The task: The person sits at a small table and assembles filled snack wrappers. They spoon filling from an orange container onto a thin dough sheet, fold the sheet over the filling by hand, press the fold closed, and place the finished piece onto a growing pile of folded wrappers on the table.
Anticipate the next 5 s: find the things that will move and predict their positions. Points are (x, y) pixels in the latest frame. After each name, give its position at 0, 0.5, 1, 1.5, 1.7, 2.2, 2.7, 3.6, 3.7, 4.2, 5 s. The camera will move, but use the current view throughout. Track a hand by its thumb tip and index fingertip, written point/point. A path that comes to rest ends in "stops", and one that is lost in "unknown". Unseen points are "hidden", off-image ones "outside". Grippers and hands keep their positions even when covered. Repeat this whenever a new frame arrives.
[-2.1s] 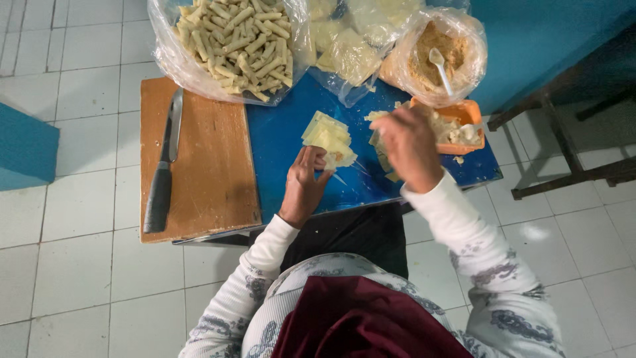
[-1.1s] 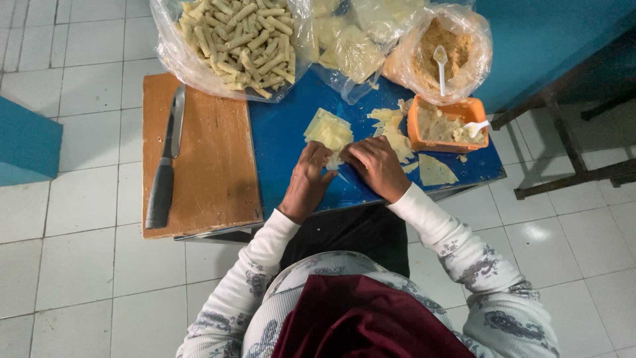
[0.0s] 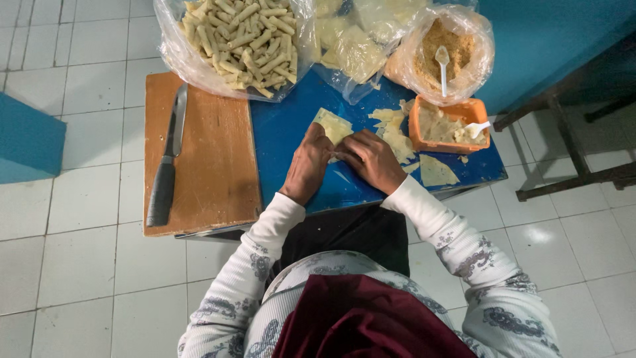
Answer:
white plastic spoon: (443, 67) (443, 67) (443, 67) (443, 67) (443, 67) (443, 67) (443, 67) (443, 58) (442, 59) (454, 62) (415, 97)
thin yellow dough wrapper: (334, 146) (333, 147) (331, 146) (334, 130) (330, 134) (323, 87) hidden hidden hidden hidden hidden
left hand: (332, 153)/(332, 150) (331, 145)/(330, 145) (327, 153)/(324, 142) (333, 176)/(334, 151) (336, 177)/(336, 152) (339, 177)/(338, 151) (339, 176)/(341, 154) (336, 177)/(340, 155) (336, 177)/(340, 156) (335, 177)/(340, 156) (317, 164)/(307, 150)
right hand: (340, 155)/(342, 147) (340, 151)/(340, 142) (346, 155)/(334, 136) (344, 130)/(322, 109) (333, 137)/(319, 115) (328, 73)/(317, 57) (452, 41)/(454, 36) (450, 55)/(450, 57) (450, 55)/(451, 56) (461, 65)/(461, 63) (430, 107)/(426, 100)

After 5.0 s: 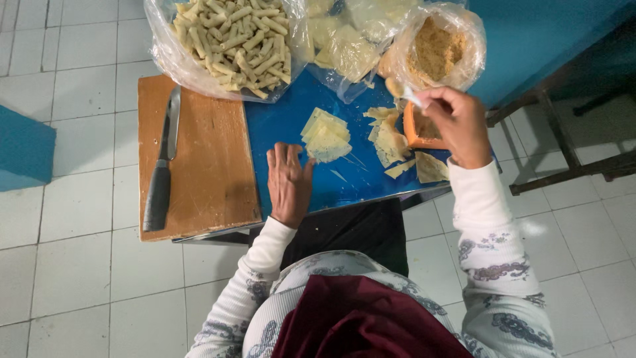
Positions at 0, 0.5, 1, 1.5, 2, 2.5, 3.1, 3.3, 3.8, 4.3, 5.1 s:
white plastic spoon: (408, 94) (341, 142) (338, 148) (348, 138) (452, 55) stops
left hand: (313, 164)/(303, 150) (313, 155)/(304, 151) (312, 150)/(309, 151) (313, 150)/(309, 143) (321, 149)/(316, 137) (325, 164)/(318, 141) (331, 158)/(327, 143) (325, 140)/(325, 139) (326, 148)/(322, 144) (318, 139)/(322, 137) (314, 163)/(320, 142)
right hand: (423, 104)/(419, 97) (355, 146)/(352, 141) (365, 155)/(356, 148) (374, 143)/(365, 135) (400, 102)/(394, 100) (348, 146)/(348, 139) (339, 143)/(339, 139) (334, 135)/(336, 132) (332, 149)/(331, 140) (331, 140)/(330, 135) (338, 135)/(323, 113)

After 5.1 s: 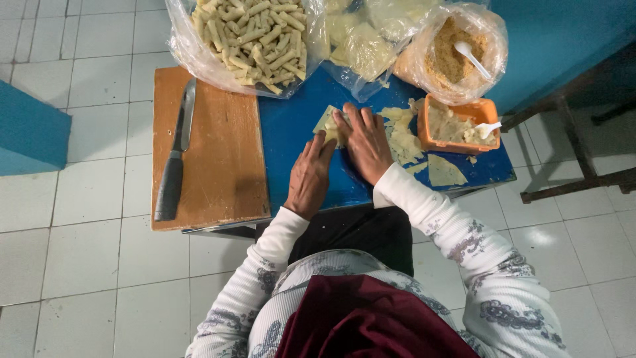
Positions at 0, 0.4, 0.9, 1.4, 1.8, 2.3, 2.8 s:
white plastic spoon: (471, 58) (471, 58) (471, 58) (469, 55) (468, 52) (455, 78) (464, 76)
thin yellow dough wrapper: (337, 128) (333, 123) (278, 10) hidden hidden hidden hidden
left hand: (324, 161)/(331, 140) (327, 160)/(336, 139) (327, 162)/(339, 140) (326, 138)/(314, 120) (323, 129)/(315, 119) (325, 127)/(313, 117) (336, 116)/(329, 107)
right hand: (350, 133)/(336, 111) (337, 125)/(326, 108) (332, 8)/outside (476, 55)/(480, 53) (483, 52)/(487, 52) (462, 84)/(464, 83) (477, 82)/(477, 76)

